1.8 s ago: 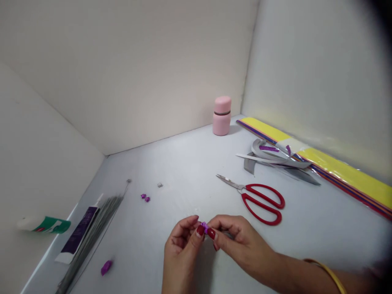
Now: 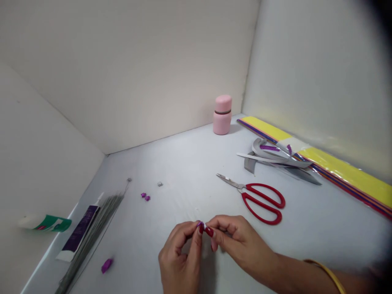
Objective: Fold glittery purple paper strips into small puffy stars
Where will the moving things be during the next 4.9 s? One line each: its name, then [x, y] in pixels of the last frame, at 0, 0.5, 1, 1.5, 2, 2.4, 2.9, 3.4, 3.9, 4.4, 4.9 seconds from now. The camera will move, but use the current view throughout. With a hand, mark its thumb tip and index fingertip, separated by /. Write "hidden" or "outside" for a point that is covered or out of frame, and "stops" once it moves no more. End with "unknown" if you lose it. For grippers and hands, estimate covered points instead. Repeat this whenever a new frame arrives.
left hand: [200, 230]/[204, 228] [200, 222]/[202, 225] [200, 232]/[206, 224] [201, 228]/[205, 223] [207, 229]/[209, 224] [207, 227]/[209, 228] [199, 233]/[206, 227] [203, 231]/[205, 221] [203, 225]/[206, 228] [200, 228]/[203, 227] [200, 234]/[208, 224]
right hand: [204, 229]/[206, 243] [204, 224]/[206, 244] [204, 230]/[201, 240] [205, 225]/[209, 244] [204, 223]/[210, 237] [205, 224]/[211, 238] [204, 225]/[209, 238] [205, 223]/[206, 232] [203, 225]/[209, 236] [205, 226]/[207, 234] [205, 227]/[204, 235]

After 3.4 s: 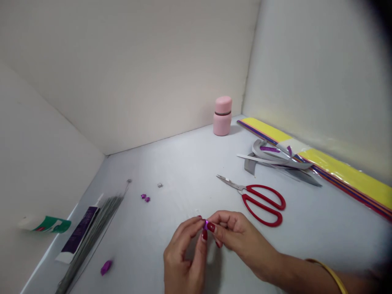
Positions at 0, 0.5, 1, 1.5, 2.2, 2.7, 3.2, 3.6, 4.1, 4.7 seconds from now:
left hand: [203, 233]/[205, 222] [204, 227]/[206, 230] [200, 230]/[203, 229] [201, 236]/[208, 226] [203, 227]/[205, 228] [200, 222]/[202, 229] [201, 224]/[201, 226] [200, 225]/[202, 229] [196, 223]/[203, 224] [205, 228]/[205, 228]
right hand: [205, 225]/[206, 234] [203, 227]/[209, 238] [205, 228]/[208, 236] [205, 229]/[204, 237] [202, 232]/[203, 237] [205, 234]/[205, 240] [208, 234]/[207, 237] [205, 239]/[209, 245] [202, 231]/[211, 242] [202, 231]/[209, 241]

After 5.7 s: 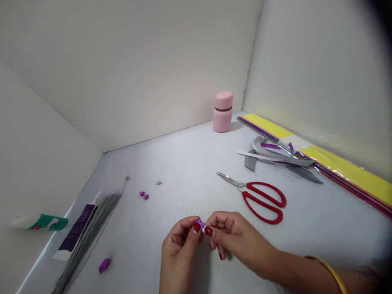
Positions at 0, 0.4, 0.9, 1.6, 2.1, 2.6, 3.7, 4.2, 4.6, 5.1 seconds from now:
left hand: [201, 223]/[199, 222] [202, 233]/[208, 223] [204, 225]/[205, 226] [200, 230]/[205, 225] [203, 223]/[201, 223] [200, 234]/[209, 228] [202, 223]/[205, 223] [202, 224]/[206, 236] [202, 223]/[209, 225] [205, 226]/[209, 226]
right hand: [203, 232]/[208, 238] [204, 228]/[205, 232] [203, 228]/[208, 236] [204, 232]/[209, 236] [206, 235]/[210, 239] [206, 231]/[208, 237] [202, 231]/[210, 239] [201, 239]/[207, 242] [202, 224]/[208, 232] [204, 229]/[200, 216]

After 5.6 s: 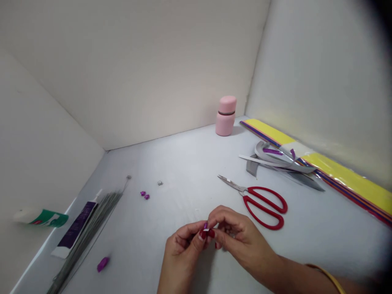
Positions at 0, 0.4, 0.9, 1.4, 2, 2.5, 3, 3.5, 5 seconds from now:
left hand: [209, 230]/[209, 224] [203, 226]/[204, 223] [205, 227]/[204, 224] [206, 227]/[206, 224] [208, 230]/[207, 222] [207, 229]/[206, 222] [204, 226]/[201, 220] [208, 229]/[204, 222] [209, 232]/[205, 224]

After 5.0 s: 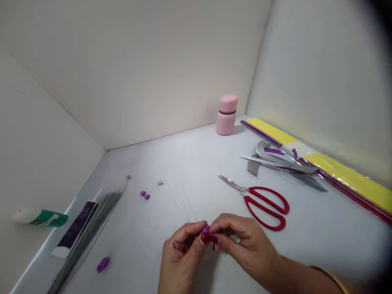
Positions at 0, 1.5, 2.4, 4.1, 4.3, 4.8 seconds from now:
partly folded purple paper star: [206, 230] [206, 232] [210, 234] [211, 242] [212, 240] [201, 236]
left hand: [210, 234]/[206, 226] [202, 238]/[209, 243] [206, 228]/[209, 240] [205, 234]/[209, 248] [203, 234]/[208, 253] [196, 227]/[199, 238]
right hand: [210, 235]/[208, 234] [208, 232]/[208, 236] [205, 226]/[208, 231] [204, 225]/[205, 250] [205, 223]/[205, 249] [206, 224]/[206, 245]

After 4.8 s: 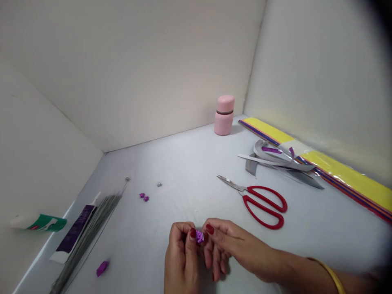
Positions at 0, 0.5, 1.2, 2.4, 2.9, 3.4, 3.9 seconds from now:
partly folded purple paper star: [200, 236] [202, 236] [204, 229] [207, 233] [207, 234] [204, 231] [204, 232]
left hand: [194, 228]/[198, 238] [198, 227]/[199, 238] [203, 236]/[198, 216] [206, 235]/[210, 231] [210, 242]/[212, 230] [211, 236]/[211, 230] [204, 232]/[204, 228]
right hand: [205, 225]/[205, 246] [201, 237]/[205, 243] [207, 228]/[208, 239] [208, 229]/[211, 239] [208, 229]/[212, 240] [207, 225]/[212, 237] [205, 225]/[211, 238]

